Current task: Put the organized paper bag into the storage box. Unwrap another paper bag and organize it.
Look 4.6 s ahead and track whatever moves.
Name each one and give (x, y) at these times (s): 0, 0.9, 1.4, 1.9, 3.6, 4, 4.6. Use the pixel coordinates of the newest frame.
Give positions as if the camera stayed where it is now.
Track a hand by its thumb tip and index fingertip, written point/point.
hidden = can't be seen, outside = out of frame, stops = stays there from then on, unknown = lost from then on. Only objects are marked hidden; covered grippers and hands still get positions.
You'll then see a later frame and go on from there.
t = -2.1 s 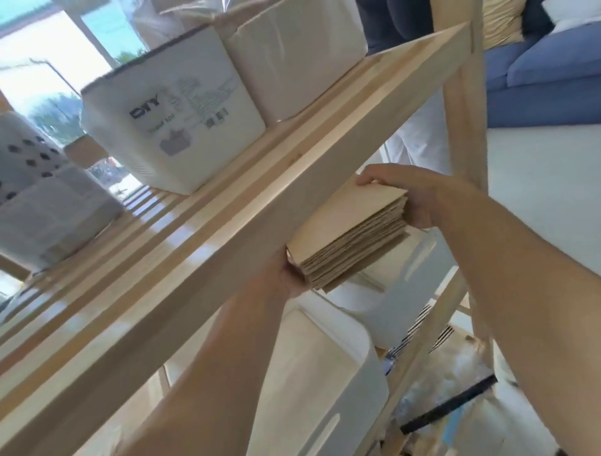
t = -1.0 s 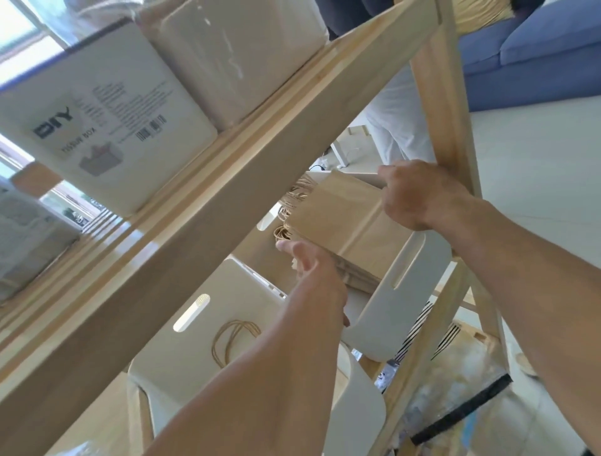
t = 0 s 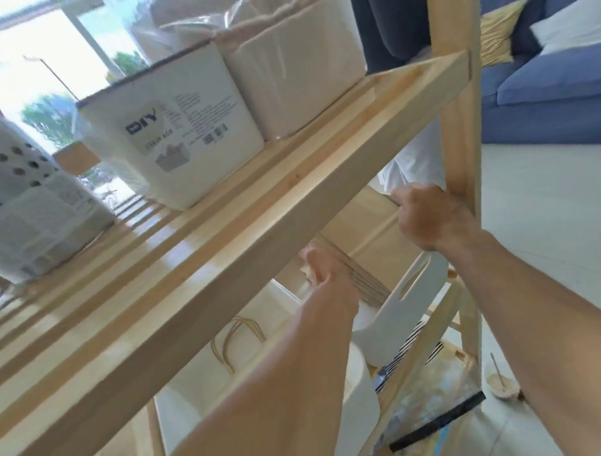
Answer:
stack of small brown paper bags: (364, 240) (295, 335) (295, 335) (295, 335) hidden hidden hidden
left hand: (306, 241)/(319, 262) outside outside outside outside outside outside
right hand: (416, 200)/(402, 202) outside outside outside unknown

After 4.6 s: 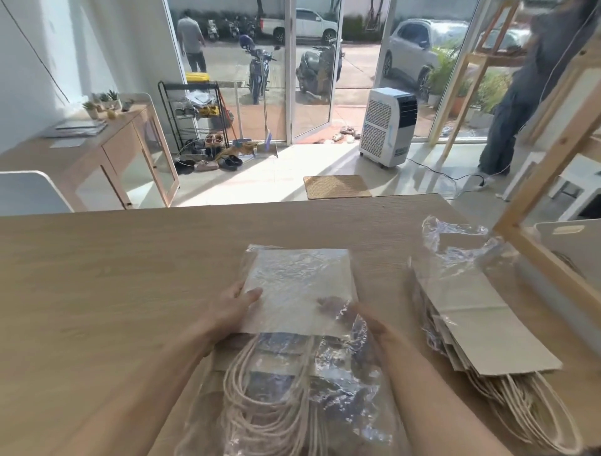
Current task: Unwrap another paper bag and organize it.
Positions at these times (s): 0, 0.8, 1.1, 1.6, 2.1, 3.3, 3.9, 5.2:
stack of wide brown paper bags: (296, 310) (280, 295) (292, 287) (304, 280) (349, 208) (299, 266) (313, 259) (309, 257)
clear plastic pack of wide paper bags: (296, 338) (248, 334) (244, 341) (241, 326) (263, 312) (260, 327) stops
left hand: (259, 290)/(261, 286) (226, 269)/(223, 254) (240, 344)/(234, 288) (255, 364)/(236, 285) (265, 351)/(242, 281) (280, 241)/(277, 229) (292, 220)/(289, 213) (280, 236)/(284, 198)
right hand: (317, 307)/(315, 313) (309, 295)/(304, 301) (317, 284)/(316, 294) (331, 267)/(331, 267) (357, 190)/(356, 184) (264, 226)/(290, 233) (298, 215)/(299, 237) (313, 217)/(299, 244)

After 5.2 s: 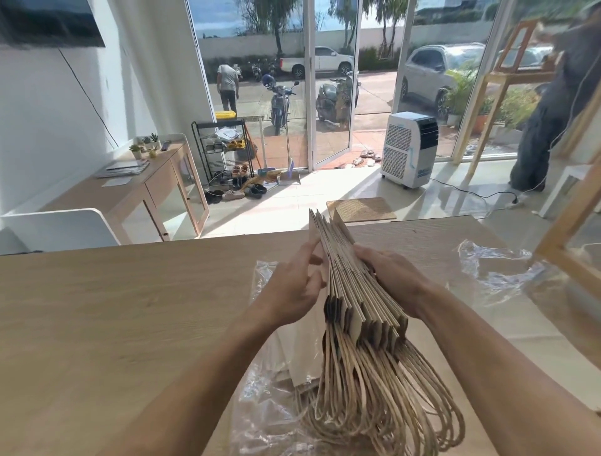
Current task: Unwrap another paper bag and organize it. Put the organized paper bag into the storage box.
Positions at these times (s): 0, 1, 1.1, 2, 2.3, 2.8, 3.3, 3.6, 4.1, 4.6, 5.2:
stack of wide brown paper bags: (355, 287) (355, 258) (351, 245) (320, 293) (318, 294) (358, 283) outside outside outside outside outside
left hand: (322, 266)/(324, 228) (346, 242)/(365, 229) (336, 230)/(352, 213) (295, 292)/(271, 273) (293, 291)/(271, 275) (336, 279)/(315, 264) outside/(561, 318) outside outside outside outside

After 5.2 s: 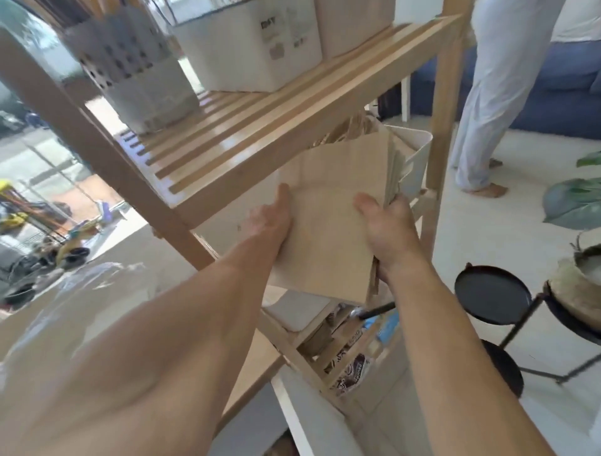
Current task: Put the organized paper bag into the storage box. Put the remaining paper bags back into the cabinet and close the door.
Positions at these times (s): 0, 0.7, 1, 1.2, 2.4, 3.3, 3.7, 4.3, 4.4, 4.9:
stack of wide brown paper bags: (331, 216) (294, 233) (287, 236) (288, 237) (269, 239) stops
clear plastic pack of small paper bags: (85, 306) (85, 306) (85, 306) (85, 306) (85, 306) (85, 306) (85, 306) (103, 367) (102, 367) (89, 415)
left hand: (281, 177)/(280, 212) (247, 236)/(209, 240) (271, 257)/(217, 247) (279, 260)/(229, 220) (305, 254)/(298, 253) (123, 415)/(137, 418) (6, 435)/outside (84, 394)/(74, 386) (85, 394)/(80, 384) (53, 449)/(56, 434)
right hand: (351, 190)/(361, 192) (296, 212)/(291, 213) (303, 236)/(311, 233) (308, 240)/(312, 224) (341, 233)/(311, 197) (163, 437)/(197, 369) (70, 425)/(134, 348) (108, 380)/(144, 332) (108, 381)/(139, 338) (75, 438)/(136, 379)

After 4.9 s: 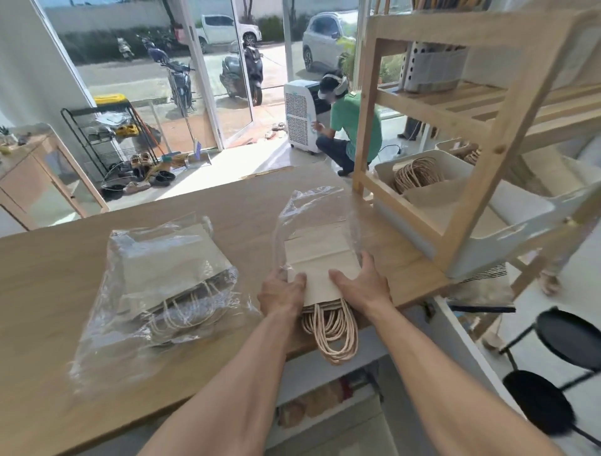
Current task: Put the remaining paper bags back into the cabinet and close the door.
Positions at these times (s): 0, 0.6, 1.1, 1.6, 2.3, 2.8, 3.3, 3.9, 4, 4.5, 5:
clear plastic pack of small paper bags: (322, 263) (363, 359) outside (364, 435) (356, 359) (346, 334) (345, 330) (353, 348) stops
left hand: (303, 272)/(292, 268) (325, 366)/(313, 341) outside (335, 445)/(327, 431) (355, 388)/(326, 364) (353, 375)/(325, 345) (347, 365)/(315, 341) (343, 380)/(313, 351) (341, 385)/(313, 355) (307, 370)/(297, 356) (159, 293)/(151, 284)
right hand: (331, 269)/(357, 254) (381, 384)/(417, 359) outside outside/(406, 452) (373, 394)/(379, 361) (362, 357)/(374, 332) (360, 348)/(373, 327) (381, 367)/(398, 343) (385, 373)/(404, 347) (383, 340)/(385, 314) (253, 255)/(268, 235)

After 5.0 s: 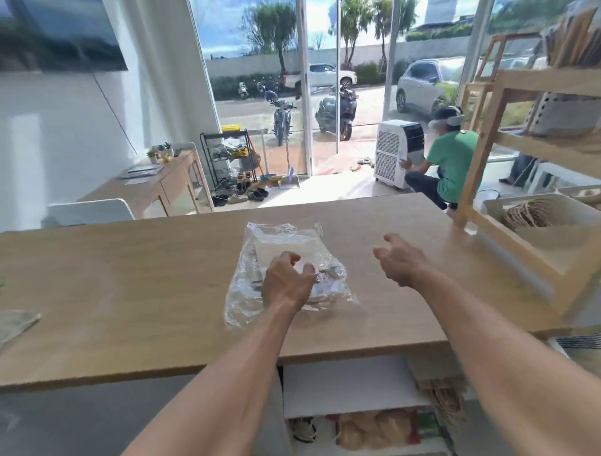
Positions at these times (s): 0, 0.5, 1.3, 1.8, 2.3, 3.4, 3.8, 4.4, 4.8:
clear plastic pack of wide paper bags: (286, 268) (286, 268) (295, 278) (306, 306) (394, 363) outside (359, 436) (350, 397) (350, 383)
left hand: (308, 261)/(298, 255) (270, 255)/(250, 250) (269, 263)/(245, 267) (268, 290)/(241, 284) (351, 337)/(318, 318) outside/(368, 434) (336, 416)/(311, 402) (334, 391)/(313, 374) (352, 420)/(345, 398)
right hand: (378, 247)/(386, 236) (328, 242)/(336, 236) (314, 258)/(324, 246) (327, 283)/(343, 263) (436, 347)/(468, 333) outside (382, 441)/(398, 405) (372, 421)/(383, 377) (378, 408)/(380, 382)

